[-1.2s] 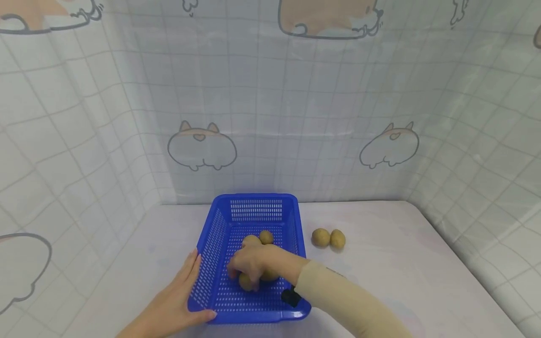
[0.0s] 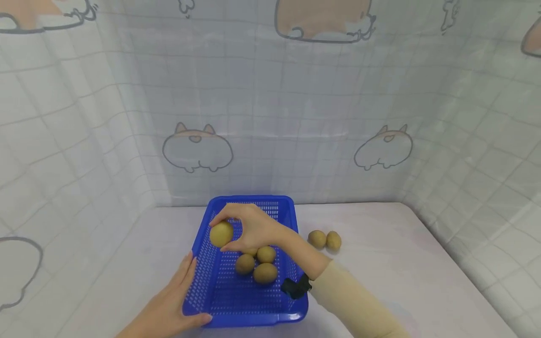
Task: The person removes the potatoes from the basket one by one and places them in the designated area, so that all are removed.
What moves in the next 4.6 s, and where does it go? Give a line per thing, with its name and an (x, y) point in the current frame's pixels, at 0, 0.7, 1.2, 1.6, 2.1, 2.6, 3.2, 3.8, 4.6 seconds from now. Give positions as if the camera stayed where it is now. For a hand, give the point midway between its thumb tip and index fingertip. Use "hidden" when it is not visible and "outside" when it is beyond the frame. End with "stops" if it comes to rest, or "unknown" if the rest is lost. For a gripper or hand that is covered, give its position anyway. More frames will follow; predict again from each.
small round yellow potato: (221, 234) (239, 220) (255, 219) (272, 217) (291, 212) (316, 207) (337, 210) (352, 214) (352, 235)
right hand: (207, 241) (225, 227) (242, 225) (259, 223) (280, 218) (304, 213) (326, 215) (342, 218) (342, 238)

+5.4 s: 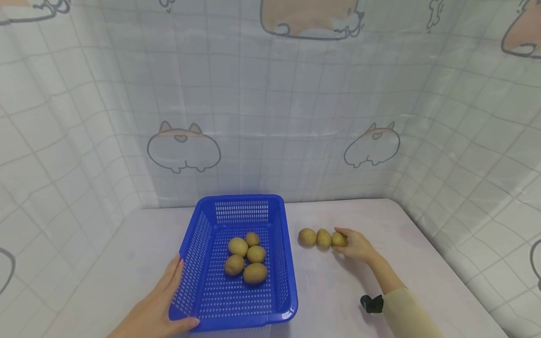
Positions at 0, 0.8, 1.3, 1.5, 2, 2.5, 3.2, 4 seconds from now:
right hand: (329, 240) (329, 225) (319, 216) (312, 214) (294, 211) (273, 212) (238, 220) (202, 233)

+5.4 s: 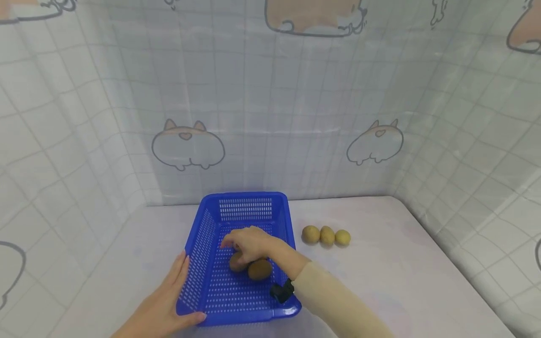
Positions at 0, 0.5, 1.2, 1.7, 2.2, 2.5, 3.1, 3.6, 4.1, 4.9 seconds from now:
brownish potato: (238, 263) (238, 263) (219, 243) (222, 216) (235, 206) (243, 202) (263, 195) (282, 195) (297, 197) (320, 203)
right hand: (219, 259) (226, 271) (204, 250) (207, 222) (221, 210) (229, 206) (250, 200) (269, 200) (284, 202) (308, 207)

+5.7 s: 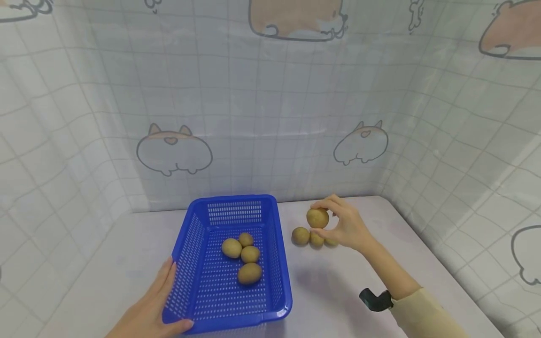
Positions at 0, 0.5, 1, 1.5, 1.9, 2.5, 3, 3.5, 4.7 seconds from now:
brownish potato: (318, 218) (315, 231) (311, 238) (308, 248) (307, 255) (304, 252) stops
right hand: (306, 222) (303, 235) (298, 243) (299, 252) (298, 259) (297, 255) (306, 242) (302, 239) (272, 225)

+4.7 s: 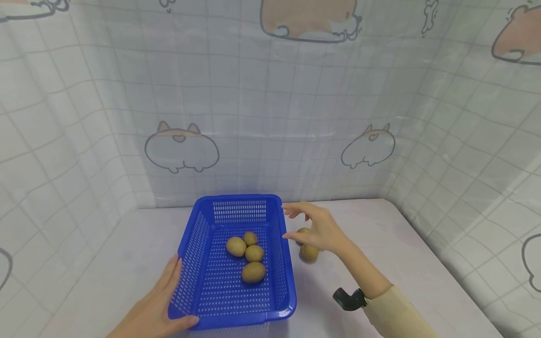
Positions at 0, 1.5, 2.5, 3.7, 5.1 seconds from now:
right hand: (277, 224) (226, 227) (206, 230) (216, 243) (223, 252)

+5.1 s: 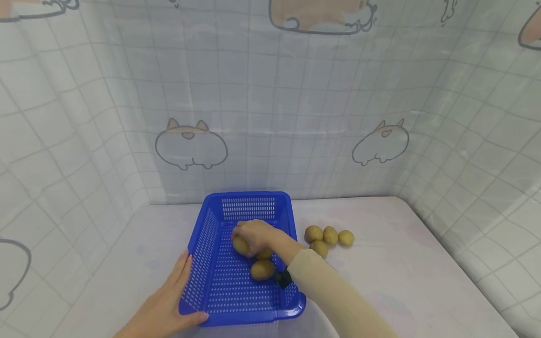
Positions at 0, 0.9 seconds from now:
oval pale yellow potato: (242, 244) (229, 217)
right hand: (231, 249) (215, 221)

